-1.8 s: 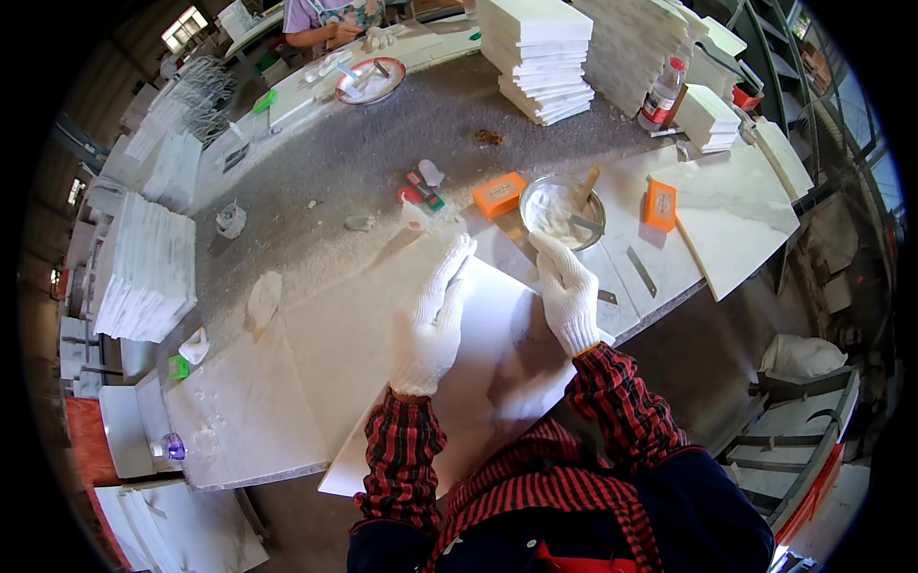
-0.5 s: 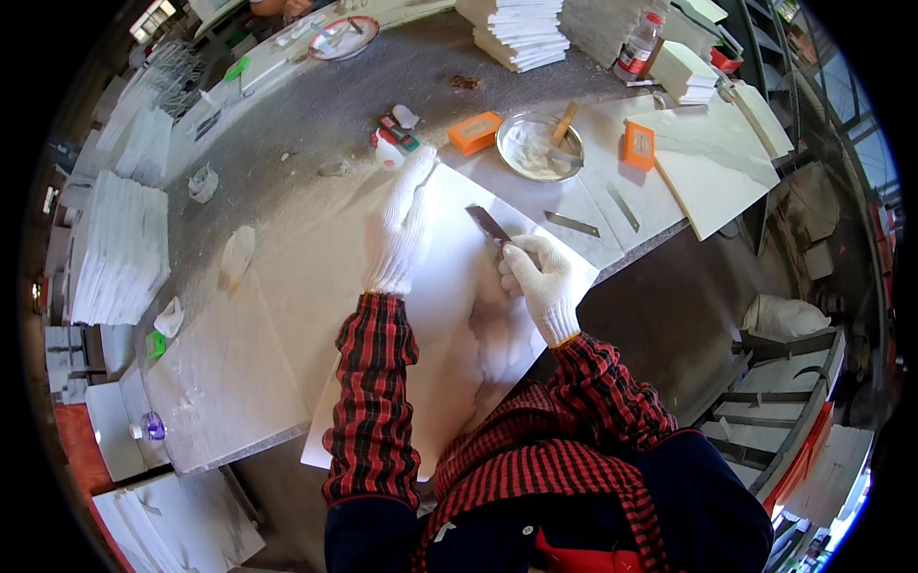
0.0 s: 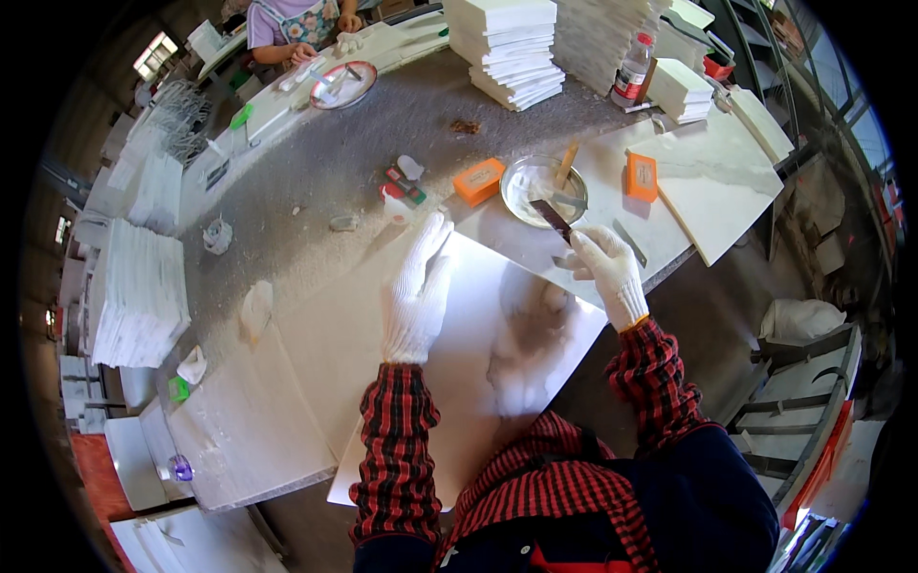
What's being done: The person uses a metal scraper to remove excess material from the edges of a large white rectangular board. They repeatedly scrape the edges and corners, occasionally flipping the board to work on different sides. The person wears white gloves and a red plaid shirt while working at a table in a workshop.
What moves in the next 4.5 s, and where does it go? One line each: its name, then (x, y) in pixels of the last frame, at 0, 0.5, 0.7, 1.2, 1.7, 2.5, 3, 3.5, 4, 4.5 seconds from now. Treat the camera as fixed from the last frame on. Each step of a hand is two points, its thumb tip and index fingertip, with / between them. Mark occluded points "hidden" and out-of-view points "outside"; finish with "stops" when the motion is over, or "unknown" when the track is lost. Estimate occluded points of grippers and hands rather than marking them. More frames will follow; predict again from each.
metal scraper blade: (552, 218) (551, 206) (545, 202) (545, 203) (514, 235) (506, 245) (516, 238) hidden hidden hidden
left hand: (447, 263)/(430, 220) (455, 272)/(437, 230) (453, 274)/(433, 230) (453, 271)/(433, 228) (461, 275)/(443, 229) (462, 274)/(442, 226) (460, 274)/(445, 230) (458, 269)/(443, 229) (458, 278)/(442, 237) (464, 273)/(453, 233)
right hand: (579, 236)/(571, 237) (572, 209)/(566, 205) (564, 202)/(559, 200) (566, 205)/(558, 206) (551, 235)/(538, 232) (546, 257)/(531, 243) (557, 251)/(544, 239) (559, 214)/(562, 214) (429, 216)/(426, 203) (418, 216)/(408, 208)

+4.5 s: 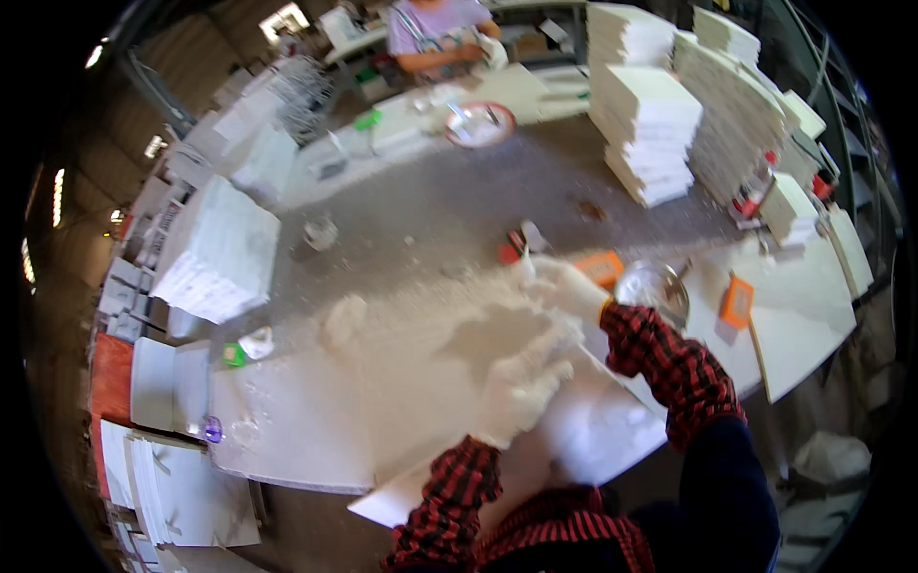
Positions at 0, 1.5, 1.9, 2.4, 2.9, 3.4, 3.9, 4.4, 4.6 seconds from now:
small white glue bottle: (526, 272) (632, 346) (630, 347) (631, 346) (630, 345) (628, 344) (554, 285) (482, 268) (490, 274)
left hand: (564, 369)/(565, 330) (533, 337)/(529, 305) (534, 337)/(534, 305) (537, 338)/(535, 306) (536, 337)/(535, 306) (536, 338)/(535, 307) (525, 331)/(527, 302) (531, 320)/(526, 303) (530, 325)/(527, 309)
right hand: (528, 289)/(519, 277) (644, 312)/(630, 322) (643, 322)/(629, 330) (645, 325)/(630, 327) (647, 318)/(629, 325) (648, 324)/(628, 321) (569, 282)/(556, 279) (491, 278)/(491, 265) (492, 286)/(499, 272)

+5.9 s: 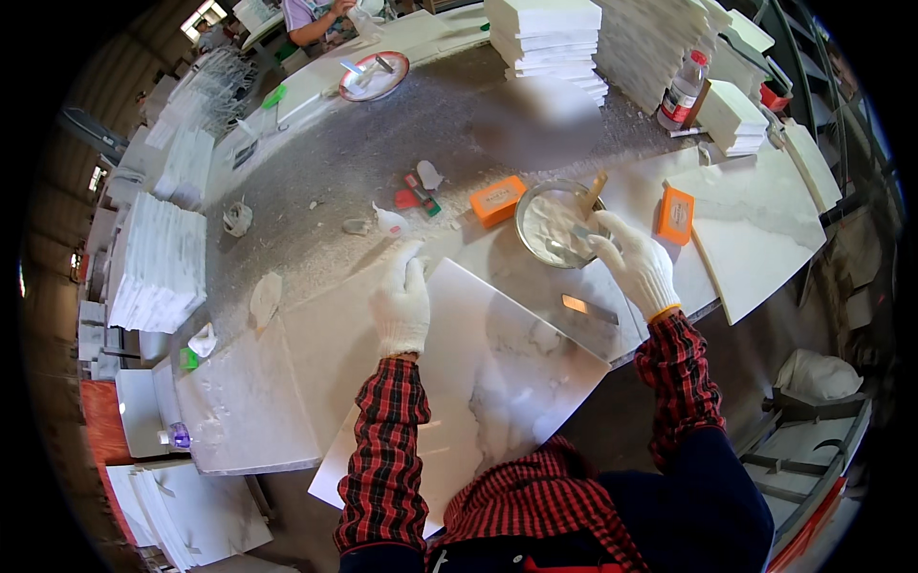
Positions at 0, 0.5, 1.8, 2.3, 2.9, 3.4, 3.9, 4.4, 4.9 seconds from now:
large white marble board: (459, 390) (457, 393) (475, 370) (460, 392) (458, 390) (453, 382) (459, 379) (458, 377) (451, 376)
metal scraper blade: (568, 254) (568, 254) (568, 254) (568, 254) (568, 253) (558, 233) (563, 231) (561, 223) (542, 227)
left hand: (413, 262)/(415, 246) (418, 261)/(417, 245) (424, 262)/(428, 248) (421, 263)/(424, 249) (418, 263)/(421, 246) (420, 263)/(422, 242) (423, 266)/(426, 245) (423, 268)/(426, 247) (429, 269)/(434, 246)
right hand: (593, 242)/(600, 219) (589, 250)/(592, 240) (626, 236)/(628, 229) (585, 258)/(589, 235) (592, 265)/(586, 252) (591, 238)/(593, 237) (591, 228)/(584, 228) (582, 230)/(579, 215) (581, 236)/(575, 222)

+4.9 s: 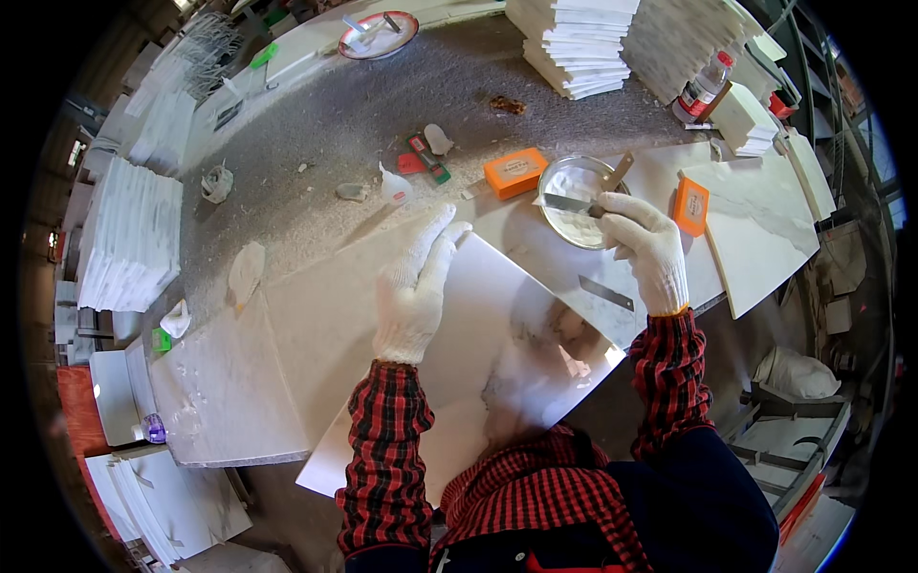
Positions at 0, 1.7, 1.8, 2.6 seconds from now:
metal scraper blade: (571, 205) (571, 207) (575, 209) (575, 267)
right hand: (611, 219)/(602, 203) (612, 223)/(608, 205) (618, 229)/(613, 212) (613, 285)/(608, 266)

